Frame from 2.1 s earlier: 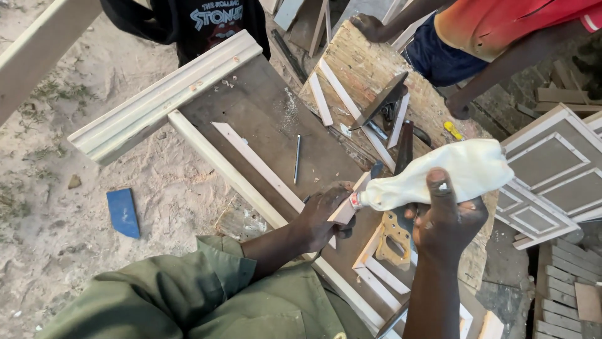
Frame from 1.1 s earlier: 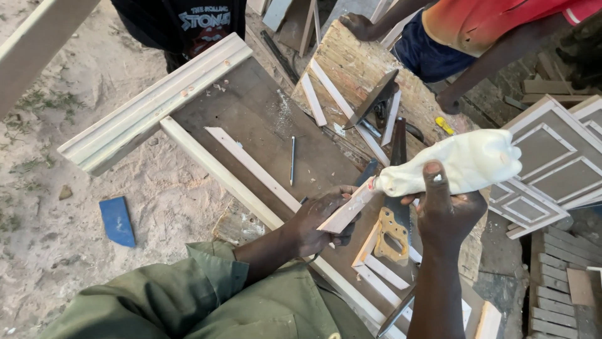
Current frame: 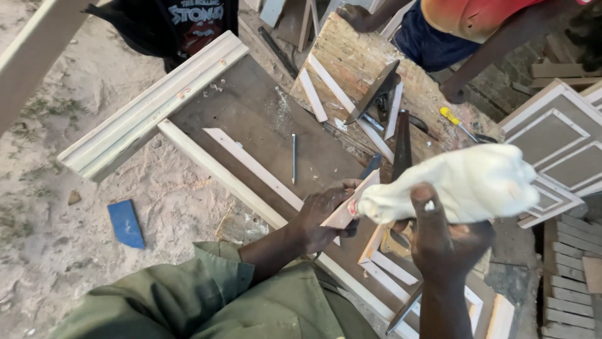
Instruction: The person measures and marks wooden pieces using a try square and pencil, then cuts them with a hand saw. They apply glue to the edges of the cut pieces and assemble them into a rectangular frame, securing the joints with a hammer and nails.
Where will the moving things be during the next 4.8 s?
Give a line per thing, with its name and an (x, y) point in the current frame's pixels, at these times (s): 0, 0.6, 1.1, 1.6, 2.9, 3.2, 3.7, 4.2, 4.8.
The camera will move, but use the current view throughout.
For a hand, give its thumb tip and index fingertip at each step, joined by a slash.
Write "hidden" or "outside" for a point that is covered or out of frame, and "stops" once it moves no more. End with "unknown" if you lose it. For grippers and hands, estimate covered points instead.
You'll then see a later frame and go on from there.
white plastic glue bottle: (450, 186) (447, 207) (480, 213) (492, 196) (452, 185) stops
short mitred wooden strip: (349, 202) (360, 206) (361, 219) (362, 221) (363, 191) (367, 208) (357, 218) stops
steel try square: (371, 168) (371, 168) (371, 168) (371, 168) (371, 168) (371, 168) (371, 168) (363, 187) (359, 190)
left hand: (349, 190)/(365, 187) (356, 204)/(374, 196) (363, 214)/(377, 206) (375, 218)/(387, 212) (384, 202)/(364, 199) (377, 209)/(366, 203) (364, 215)/(359, 210) (339, 215)/(337, 209) (338, 215)/(336, 212)
right hand: (417, 189)/(422, 193) (415, 206)/(428, 199) (441, 210)/(457, 207) (452, 207)/(467, 206) (406, 211)/(407, 210) (359, 228)/(367, 230) (351, 230)/(358, 236) (351, 220)/(357, 227) (352, 230)/(349, 235)

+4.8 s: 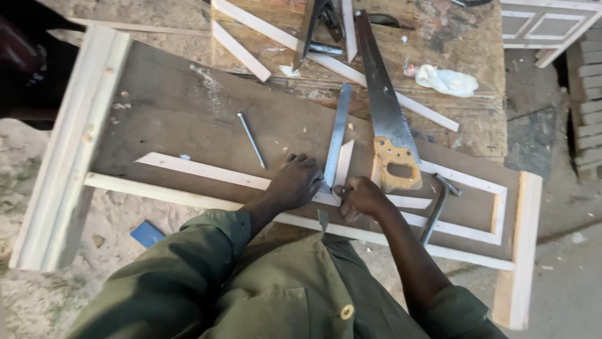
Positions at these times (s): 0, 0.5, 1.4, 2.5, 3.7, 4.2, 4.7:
metal hammer: (436, 209) (436, 209) (439, 214) (350, 217) (354, 161) stops
left hand: (320, 183)/(317, 180) (222, 112)/(218, 114) (351, 173)/(351, 173) (344, 186)/(342, 185) (329, 178)/(332, 167) (337, 172)/(345, 167) (339, 177)/(346, 172)
right hand: (339, 194)/(340, 198) (372, 205)/(371, 216) (452, 220)/(453, 224) (357, 254)/(337, 264) (347, 196)/(352, 195) stops

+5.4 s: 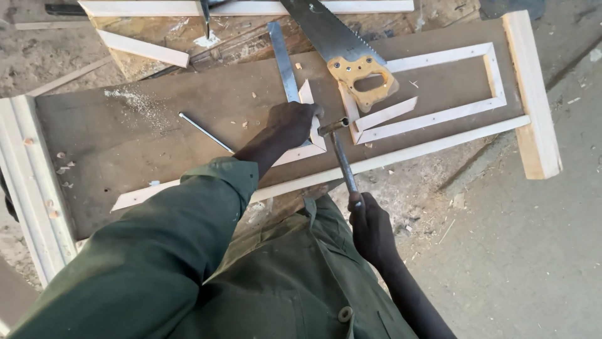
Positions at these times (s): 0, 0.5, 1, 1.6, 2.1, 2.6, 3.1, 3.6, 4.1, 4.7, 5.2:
metal hammer: (343, 162) (343, 159) (378, 152) (354, 148) (359, 167) (370, 145) (354, 142) (351, 141) (341, 129) (329, 115) (343, 100)
left hand: (311, 121)/(316, 117) (316, 109)/(315, 117) (313, 106)/(314, 118) (313, 104)/(314, 116) (245, 77)/(249, 85) (184, 32)/(172, 32) (247, 87)/(245, 92) (301, 87)/(307, 88) (310, 93)/(311, 94) (308, 94)/(308, 94) (302, 87)/(309, 84)
right hand: (356, 192)/(349, 208) (352, 188)/(349, 204) (355, 193)/(348, 202) (357, 188)/(350, 198) (362, 198)/(349, 224) (370, 176)/(359, 205) (356, 174)/(347, 206) (351, 173)/(345, 206) (345, 161)/(332, 194) (336, 148)/(336, 172) (349, 140)/(339, 170)

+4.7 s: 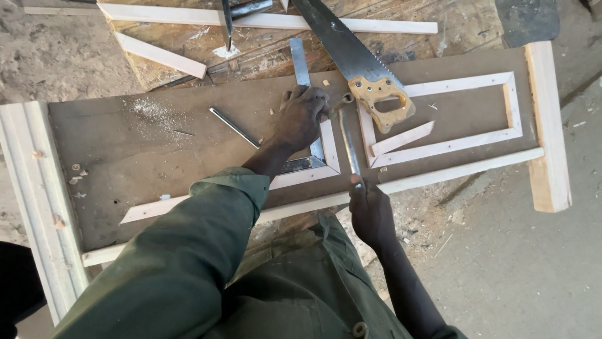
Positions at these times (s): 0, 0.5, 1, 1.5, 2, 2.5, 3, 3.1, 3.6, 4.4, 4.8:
metal hammer: (349, 143) (367, 133) (400, 121) (374, 162) (346, 141) (368, 160) (355, 166) (357, 167) (369, 169) (369, 158) (374, 162)
short angle-cut wooden strip: (161, 55) (161, 55) (161, 55) (161, 55) (161, 55) (161, 55) (161, 55) (161, 55) (148, 59) (160, 62) (160, 62)
left hand: (327, 117)/(328, 117) (323, 109)/(329, 106) (323, 106)/(331, 98) (324, 106)/(331, 94) (322, 105)/(329, 94) (314, 107)/(317, 100) (212, 78)/(204, 84) (208, 82)/(208, 81) (200, 71)/(202, 74) (344, 187)/(338, 182) (314, 162)/(321, 161)
right hand: (354, 179)/(350, 200) (370, 175)/(356, 201) (379, 184)/(365, 192) (352, 186)/(349, 196) (354, 190)/(353, 190) (359, 191)/(358, 220) (351, 196)/(353, 225) (353, 197)/(356, 226) (361, 202)/(362, 226) (347, 202)/(342, 202) (365, 200)/(352, 214)

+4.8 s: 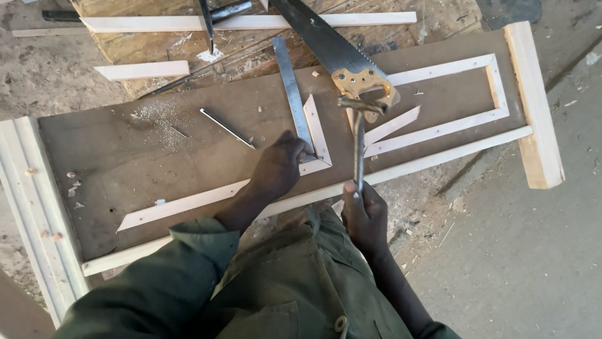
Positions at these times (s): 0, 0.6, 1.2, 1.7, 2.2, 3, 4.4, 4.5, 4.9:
metal hammer: (359, 149) (352, 173) (347, 185) (358, 158) (346, 139) (405, 117) (439, 102) stops
short wooden strip with one square end: (391, 126) (391, 126) (391, 126) (391, 126) (391, 126) (391, 126) (350, 115) (299, 127) (82, 179)
small steel nail punch: (309, 154) (320, 149) (319, 153) (313, 113) (308, 112) (299, 95) (292, 95) (292, 95) hidden
left hand: (303, 154)/(310, 154) (308, 151)/(308, 151) (309, 151)/(307, 151) (298, 115)/(299, 115) (295, 116)/(298, 116) (288, 102)/(293, 99) (274, 129)/(269, 127) (267, 143)/(269, 144) (91, 190)/(83, 201)
right hand: (354, 186)/(343, 201) (362, 203)/(348, 226) (355, 207)/(352, 231) (362, 188)/(349, 225) (349, 173)/(336, 194) (396, 154)/(377, 175) (372, 116)/(367, 144) (320, 132)/(315, 143) (173, 234)/(172, 221)

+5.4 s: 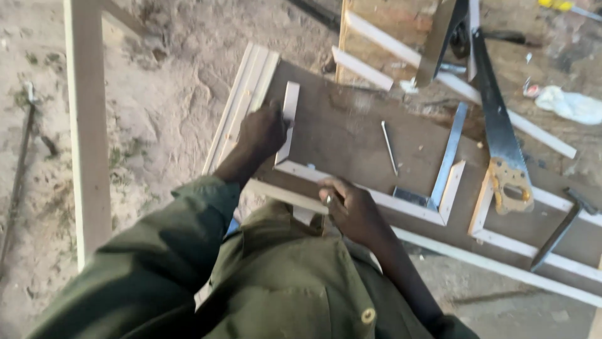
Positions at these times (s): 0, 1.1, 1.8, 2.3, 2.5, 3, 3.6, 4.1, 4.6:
short wooden strip with one square end: (287, 122) (292, 118) (287, 119) (309, 110) (308, 116) (441, 164) (451, 160) (445, 162) (445, 162)
short angle-cut wooden strip: (362, 69) (362, 69) (362, 69) (362, 69) (362, 69) (369, 74) (317, 125) (326, 136) (334, 106)
left hand: (288, 126)/(277, 114) (278, 159)/(273, 146) (271, 153)/(269, 158) (290, 141)/(288, 119) (311, 140)/(313, 113) (363, 78)/(374, 66) (315, 112)/(327, 101) (311, 125)/(315, 116) (286, 133)/(285, 133)
right hand: (326, 191)/(319, 183) (313, 152)/(305, 151) (284, 109)/(296, 122) (311, 99)/(310, 121) (317, 105)/(311, 129) (443, 154)/(439, 176) (419, 154)/(416, 157) (324, 120)/(317, 119) (343, 110)/(345, 111)

